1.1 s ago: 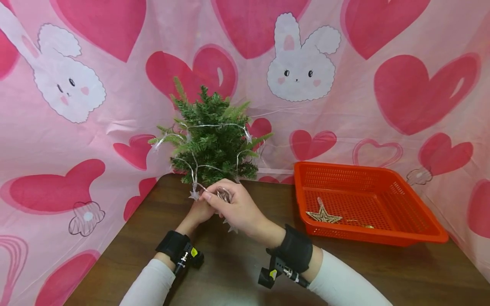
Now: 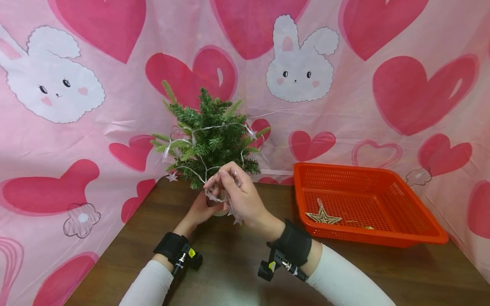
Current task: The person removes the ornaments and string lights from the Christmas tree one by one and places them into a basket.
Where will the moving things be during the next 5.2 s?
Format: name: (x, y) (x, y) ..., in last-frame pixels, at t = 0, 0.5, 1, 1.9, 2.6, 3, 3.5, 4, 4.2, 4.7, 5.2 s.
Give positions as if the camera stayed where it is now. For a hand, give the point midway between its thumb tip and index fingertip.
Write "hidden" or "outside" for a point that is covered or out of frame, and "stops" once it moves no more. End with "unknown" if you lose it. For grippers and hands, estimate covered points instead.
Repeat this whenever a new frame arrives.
star string lights: (218, 187) (220, 187) (224, 178) (228, 178) (227, 178) (226, 179) (225, 180) (225, 182) (225, 185) (222, 190) (223, 192)
right hand: (217, 178) (216, 175) (211, 177) (214, 172) (213, 171) (212, 172) (213, 173) (211, 180) (208, 188) (203, 198) (208, 196)

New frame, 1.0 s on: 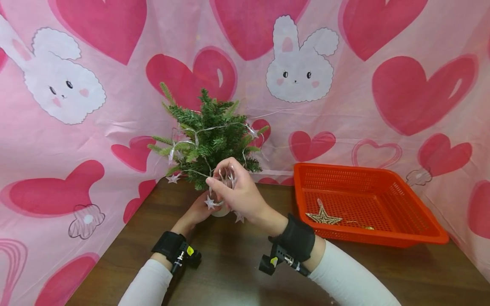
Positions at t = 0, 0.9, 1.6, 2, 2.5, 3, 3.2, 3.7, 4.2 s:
star string lights: (224, 178) (228, 179) (227, 179) (226, 180) (225, 181) (225, 182) (225, 185) (222, 191) (223, 192)
right hand: (211, 177) (215, 173) (213, 172) (212, 173) (214, 174) (211, 180) (208, 188) (203, 199) (208, 196)

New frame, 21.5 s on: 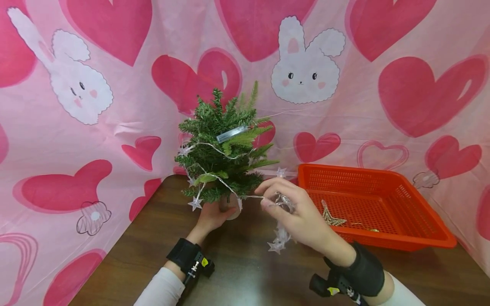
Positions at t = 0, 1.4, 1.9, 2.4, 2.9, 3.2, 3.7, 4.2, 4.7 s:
star string lights: (278, 203) (259, 204) (261, 197) (253, 201) (258, 206) (261, 205) (263, 200) (257, 203) (249, 204)
right hand: (261, 206) (242, 205) (239, 194) (231, 202) (241, 211) (242, 204) (252, 194) (240, 203) (232, 208)

